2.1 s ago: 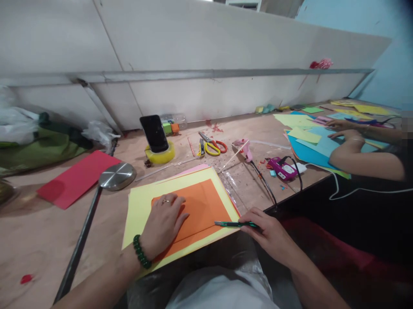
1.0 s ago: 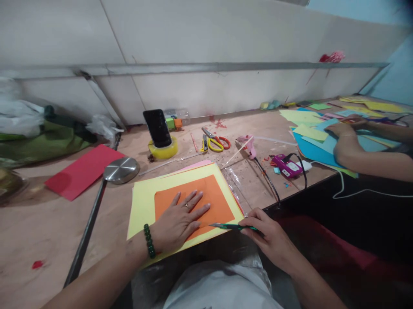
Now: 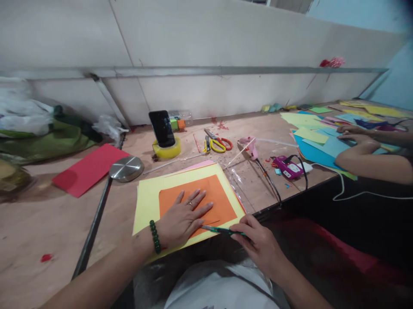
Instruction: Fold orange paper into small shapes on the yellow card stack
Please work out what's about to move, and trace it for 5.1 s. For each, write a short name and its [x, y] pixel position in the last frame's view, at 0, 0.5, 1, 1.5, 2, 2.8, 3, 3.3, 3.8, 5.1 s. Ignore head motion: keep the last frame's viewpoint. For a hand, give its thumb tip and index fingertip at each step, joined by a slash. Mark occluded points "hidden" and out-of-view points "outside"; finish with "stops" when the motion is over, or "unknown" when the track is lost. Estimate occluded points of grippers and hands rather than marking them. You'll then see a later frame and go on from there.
green craft knife: [226, 231] [223, 232] [215, 235] [209, 240] [203, 243] [237, 206] [248, 184] [241, 186] [247, 193] [229, 193]
small orange paper rectangle: hidden hidden hidden hidden hidden hidden hidden hidden [160, 188] [125, 202]
orange paper triangle: [208, 212] [208, 212] [208, 212] [208, 212] [208, 212] [208, 212] [208, 212] [208, 212] [208, 212] [164, 182]
left hand: [204, 219]/[212, 205] [192, 218]/[201, 204] [192, 218]/[202, 203] [190, 216]/[199, 201] [189, 215]/[198, 200] [191, 235]/[188, 201] [190, 232]/[183, 207] [181, 223]/[186, 189] [156, 187]/[157, 177] [176, 189]/[179, 196]
right hand: [236, 232]/[230, 232] [233, 232]/[227, 232] [226, 235]/[221, 235] [219, 238]/[214, 239] [215, 241]/[209, 241] [242, 211]/[237, 204] [254, 188]/[249, 182] [249, 188]/[244, 185] [239, 189]/[233, 189] [176, 181]/[179, 178]

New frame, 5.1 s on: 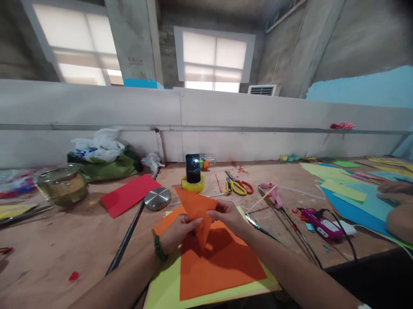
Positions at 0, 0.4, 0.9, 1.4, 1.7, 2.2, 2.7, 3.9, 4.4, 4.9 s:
orange paper triangle: [199, 212] [201, 215] [207, 220] [208, 227] [209, 228] [207, 228] [210, 216] [228, 244] [236, 239] [236, 239]
left hand: [206, 222]/[205, 232] [199, 212]/[196, 225] [190, 207]/[187, 218] [191, 209]/[191, 222] [191, 209]/[191, 221] [192, 209]/[190, 217] [193, 217]/[197, 216] [209, 244]/[213, 234] [206, 224]/[206, 233] [210, 240]/[207, 242]
right hand: [207, 214]/[207, 212] [210, 208]/[214, 212] [216, 210]/[222, 212] [217, 209]/[223, 214] [217, 211]/[223, 216] [218, 219]/[224, 223] [231, 210]/[228, 214] [244, 245]/[252, 256] [240, 223]/[244, 212] [244, 223]/[245, 210]

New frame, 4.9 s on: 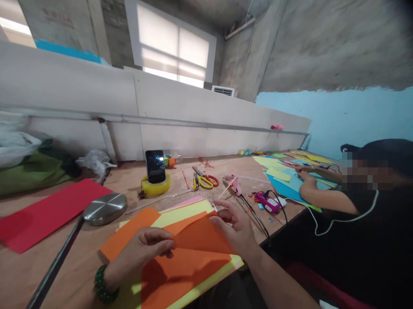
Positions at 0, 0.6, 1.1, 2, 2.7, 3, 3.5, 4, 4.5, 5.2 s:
orange paper triangle: [204, 236] [202, 241] [199, 248] [200, 246] [193, 243] [193, 243] [193, 246] [194, 245] [208, 255] [208, 275]
left hand: [176, 244]/[174, 246] [180, 248]/[174, 258] [173, 229]/[168, 239] [197, 297]/[197, 251] outside/[215, 272] outside/[226, 277] outside/[225, 270] [175, 254]/[161, 242] [192, 232]/[184, 247] [186, 240]/[185, 265]
right hand: [211, 217]/[211, 204] [208, 219]/[210, 209] [204, 225]/[206, 214] [199, 224]/[197, 220] [198, 224]/[196, 220] [198, 225]/[196, 220] [199, 224]/[197, 221] [200, 224]/[198, 220] [216, 230]/[215, 223] [219, 252]/[219, 241]

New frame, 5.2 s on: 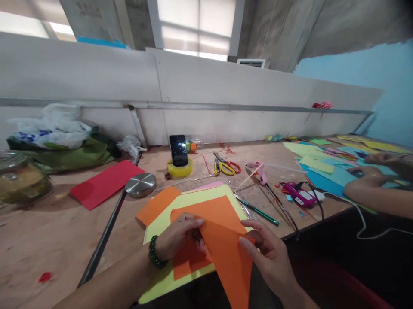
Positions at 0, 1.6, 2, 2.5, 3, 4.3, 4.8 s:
orange paper triangle: [228, 254] [214, 261] [211, 262] [225, 252] [209, 256] [234, 250] [233, 249]
left hand: [208, 220]/[207, 241] [209, 225]/[206, 238] [210, 225]/[202, 239] [183, 194]/[207, 208] [213, 232]/[211, 240] [206, 215]/[211, 218] [205, 214]/[211, 216]
right hand: [241, 236]/[240, 225] [220, 251]/[228, 255] [217, 251]/[228, 262] [255, 271]/[248, 272] [235, 247]/[226, 228] [245, 230]/[246, 213] [248, 231]/[248, 214]

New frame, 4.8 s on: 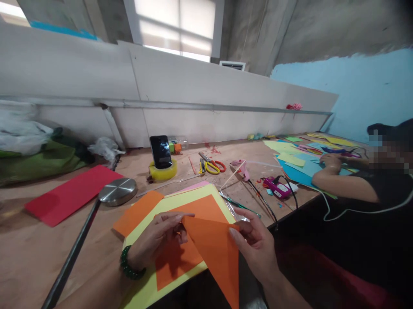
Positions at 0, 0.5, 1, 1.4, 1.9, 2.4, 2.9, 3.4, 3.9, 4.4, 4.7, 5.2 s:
orange paper triangle: [217, 249] [215, 248] [212, 247] [210, 230] [194, 235] [187, 237] [192, 231] [196, 253] [189, 249] [195, 255] [195, 243] [192, 234]
left hand: [188, 217]/[196, 218] [192, 223]/[189, 236] [192, 226]/[191, 237] [180, 217]/[186, 221] [187, 222]/[175, 242] [173, 246]/[177, 230] [167, 254]/[183, 249] [172, 259]/[185, 254] [172, 270]/[190, 265] [154, 283]/[175, 272] [171, 244]/[167, 253] [171, 237]/[171, 232]
right hand: [231, 228]/[232, 212] [228, 228]/[230, 213] [225, 226]/[227, 212] [224, 221]/[226, 203] [206, 215]/[200, 218] [203, 229]/[199, 240] [218, 236]/[201, 235] [213, 253]/[202, 249] [210, 253]/[208, 262] [213, 260]/[210, 252] [212, 237]/[218, 248] [208, 233]/[209, 218]

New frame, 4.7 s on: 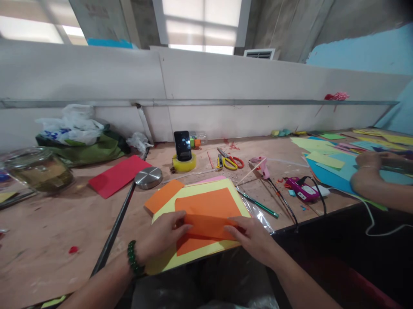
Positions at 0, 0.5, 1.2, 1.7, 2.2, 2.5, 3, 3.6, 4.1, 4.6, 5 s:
left hand: [188, 225]/[185, 231] [189, 219]/[189, 215] [193, 215]/[187, 195] [192, 229]/[188, 229] [192, 226]/[192, 214] [196, 218]/[194, 214] [192, 211]/[187, 219] stops
right hand: [226, 225]/[231, 236] [222, 221]/[224, 209] [224, 218]/[224, 220] [221, 227]/[221, 217] [222, 226]/[228, 227] [222, 221]/[228, 223] [225, 214]/[228, 210] [225, 211]/[226, 213] stops

